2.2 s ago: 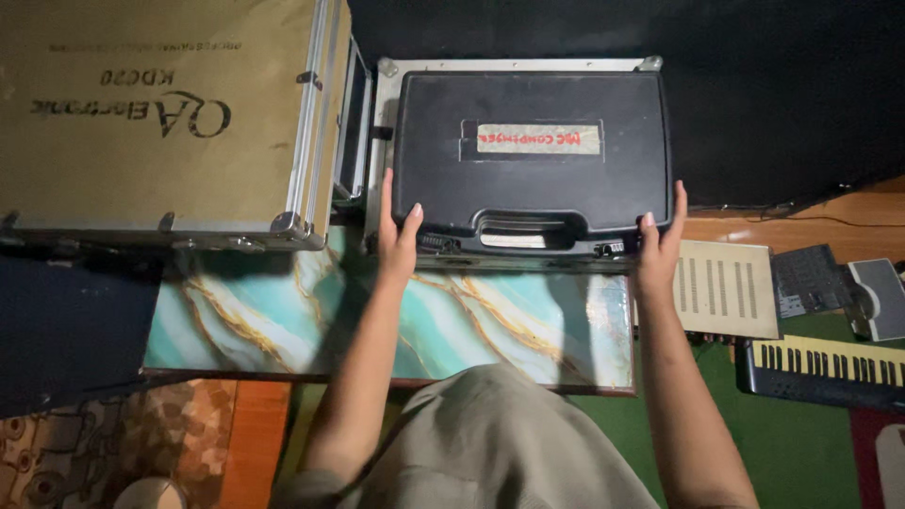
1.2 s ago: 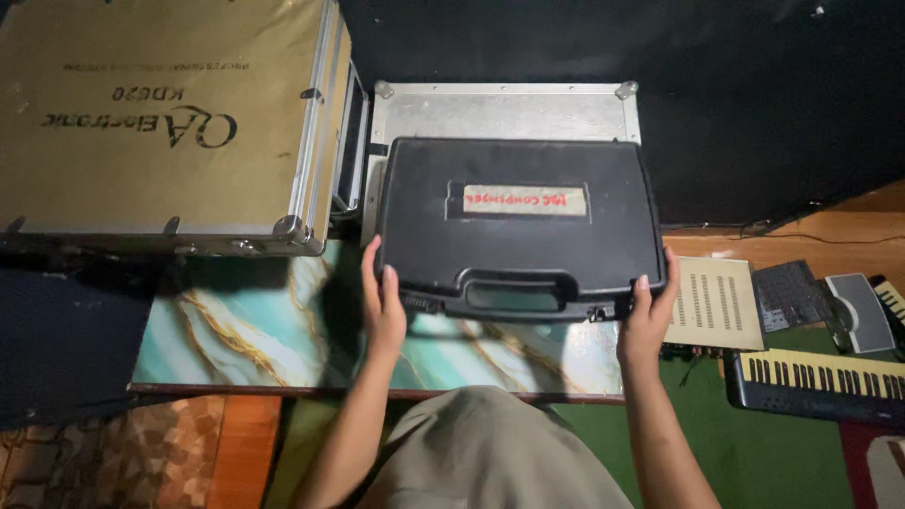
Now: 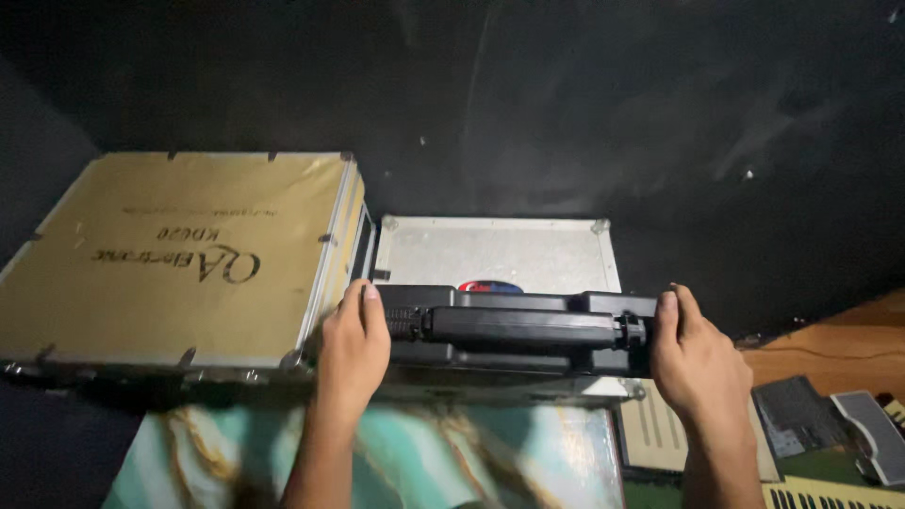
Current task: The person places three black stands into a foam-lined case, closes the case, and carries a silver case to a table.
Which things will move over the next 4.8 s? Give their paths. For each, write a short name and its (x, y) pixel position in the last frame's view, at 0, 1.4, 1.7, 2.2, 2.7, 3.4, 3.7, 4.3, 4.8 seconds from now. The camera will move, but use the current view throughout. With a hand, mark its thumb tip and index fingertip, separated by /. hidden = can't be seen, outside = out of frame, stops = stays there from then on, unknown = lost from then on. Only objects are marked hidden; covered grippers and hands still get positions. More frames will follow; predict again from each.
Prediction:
black plastic microphone case with red-lettered label: (515, 328) (520, 308) (519, 305) (523, 304) (518, 308) (517, 303) (518, 303) (506, 297) (506, 307)
left hand: (370, 292)/(370, 284) (383, 266)/(398, 258) (373, 264)/(395, 247) (371, 262)/(380, 235) (380, 268)/(401, 241) (415, 292)/(408, 264) (417, 300)/(415, 266) (459, 280)/(453, 264) (454, 271)/(442, 256)
right hand: (669, 298)/(678, 290) (669, 270)/(649, 264) (678, 281)/(651, 269) (679, 285)/(652, 269) (667, 279)/(647, 267) (630, 309)/(626, 277) (630, 309)/(622, 275) (579, 295)/(580, 262) (560, 285)/(575, 255)

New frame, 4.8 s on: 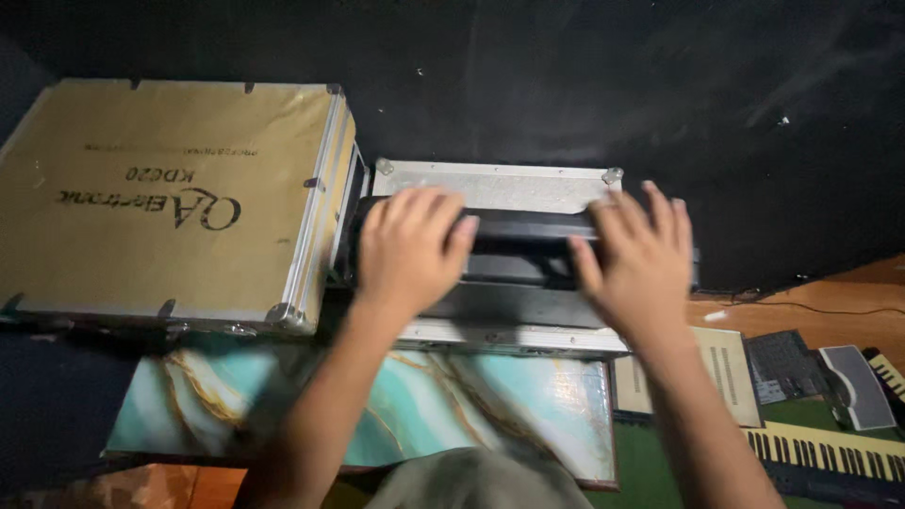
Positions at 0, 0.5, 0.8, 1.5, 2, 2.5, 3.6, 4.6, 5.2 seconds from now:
black plastic microphone case with red-lettered label: (520, 262) (525, 289) (535, 317) (527, 361) (510, 271) (504, 225) (505, 210) (513, 166) (512, 183)
left hand: (466, 221)/(452, 204) (380, 221)/(377, 194) (367, 256)/(365, 229) (343, 392)/(352, 350) (361, 317)/(359, 286) (385, 291)/(376, 258) (496, 280)/(487, 238) (430, 237)/(414, 198) (430, 237)/(413, 199)
right hand: (581, 239)/(601, 206) (692, 241)/(676, 211) (722, 274)/(695, 250) (698, 398)/(705, 367) (642, 321)/(644, 288) (623, 286)/(631, 253) (505, 278)/(522, 235) (574, 241)/(603, 207) (579, 239)/(605, 205)

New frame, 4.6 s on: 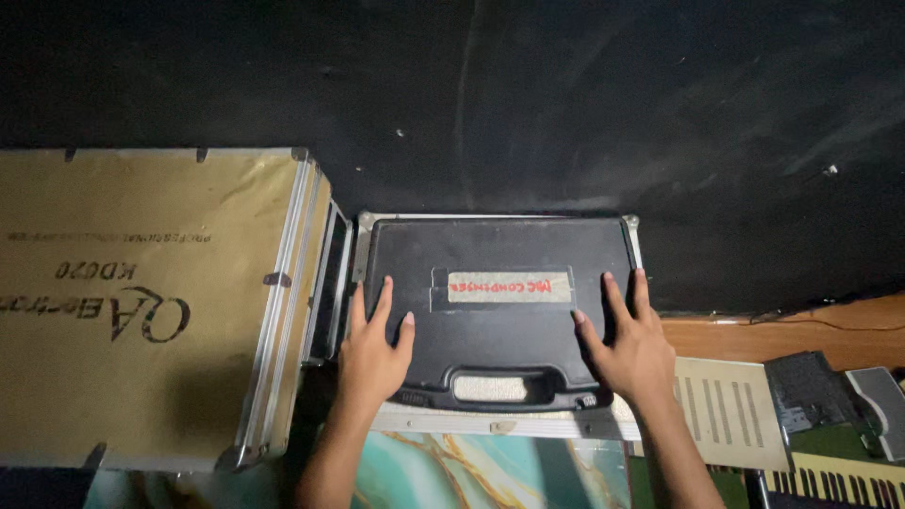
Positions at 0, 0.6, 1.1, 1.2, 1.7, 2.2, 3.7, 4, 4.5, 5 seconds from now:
black plastic microphone case with red-lettered label: (499, 307) (499, 331) (493, 387) (494, 392) outside outside outside outside outside hidden
left hand: (412, 316)/(391, 272) (411, 317)/(390, 272) (407, 319)/(384, 275) (406, 318)/(384, 276) (429, 489)/(405, 427) outside (450, 478)/(447, 483) outside outside outside
right hand: (578, 315)/(609, 272) (583, 313)/(613, 271) (577, 312)/(608, 269) (578, 312)/(607, 271) (597, 448)/(624, 394) outside outside outside outside outside

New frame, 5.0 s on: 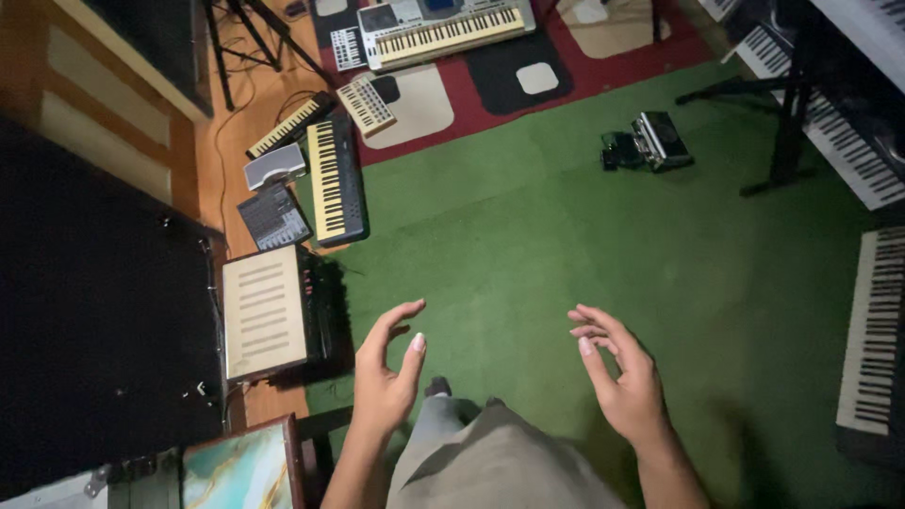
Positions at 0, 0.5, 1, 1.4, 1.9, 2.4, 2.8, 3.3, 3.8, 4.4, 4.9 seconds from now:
left hand: (418, 339)/(416, 306) (384, 263)/(386, 233) (371, 229)/(373, 196) (404, 161)/(401, 123) (421, 74)/(420, 39) outside outside outside outside outside outside
right hand: (583, 343)/(582, 308) (549, 278)/(553, 245) (550, 256)/(556, 226) (574, 181)/(578, 152) (580, 91)/(587, 62) outside outside outside outside outside outside

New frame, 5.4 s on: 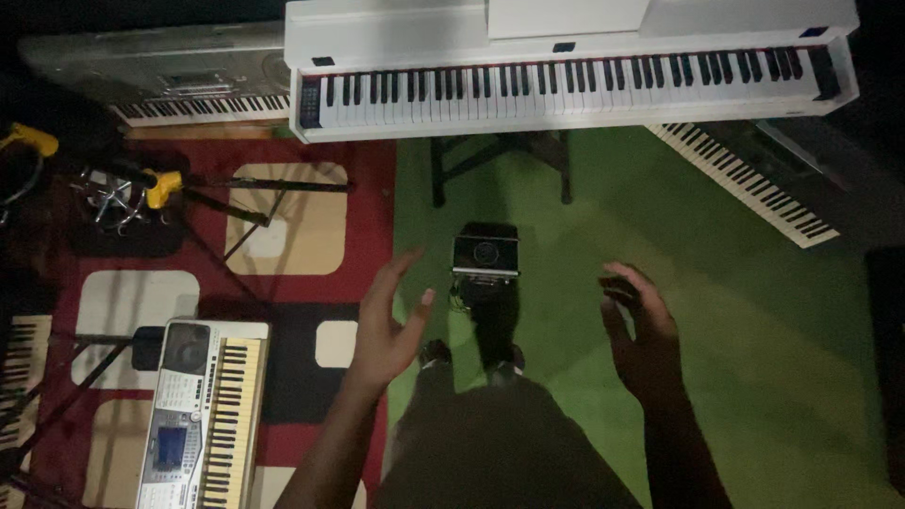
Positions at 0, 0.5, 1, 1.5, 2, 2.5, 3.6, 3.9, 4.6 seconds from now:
small silver-edged black AKG case: (485, 256) (485, 256) (485, 256) (485, 256) (495, 237) (499, 245) (619, 306) (616, 314) (599, 265)
left hand: (428, 294)/(417, 252) (445, 301)/(440, 266) (428, 324)/(426, 305) (469, 312)/(456, 298) (480, 302)/(480, 288) (475, 305)/(478, 285) (495, 284)/(483, 240) (491, 292)/(482, 244) (495, 263)/(488, 228)
right hand: (603, 303)/(607, 271) (598, 318)/(607, 291) (587, 345)/(586, 329) (584, 350)/(605, 343) (561, 331)/(581, 327) (566, 334)/(580, 320) (689, 285)/(695, 261) (682, 302)/(688, 278) (684, 310)/(699, 285)

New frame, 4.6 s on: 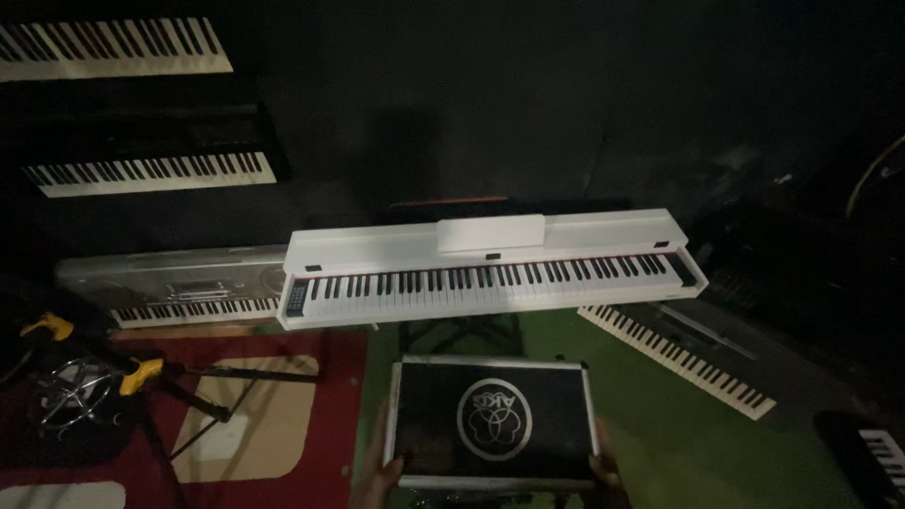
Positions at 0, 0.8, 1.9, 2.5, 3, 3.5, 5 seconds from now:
small silver-edged black AKG case: (492, 421) (528, 465) outside outside outside outside outside
left hand: (406, 450)/(388, 414) (448, 480)/(442, 487) outside outside outside outside outside
right hand: (583, 432)/(585, 404) outside outside outside outside outside outside

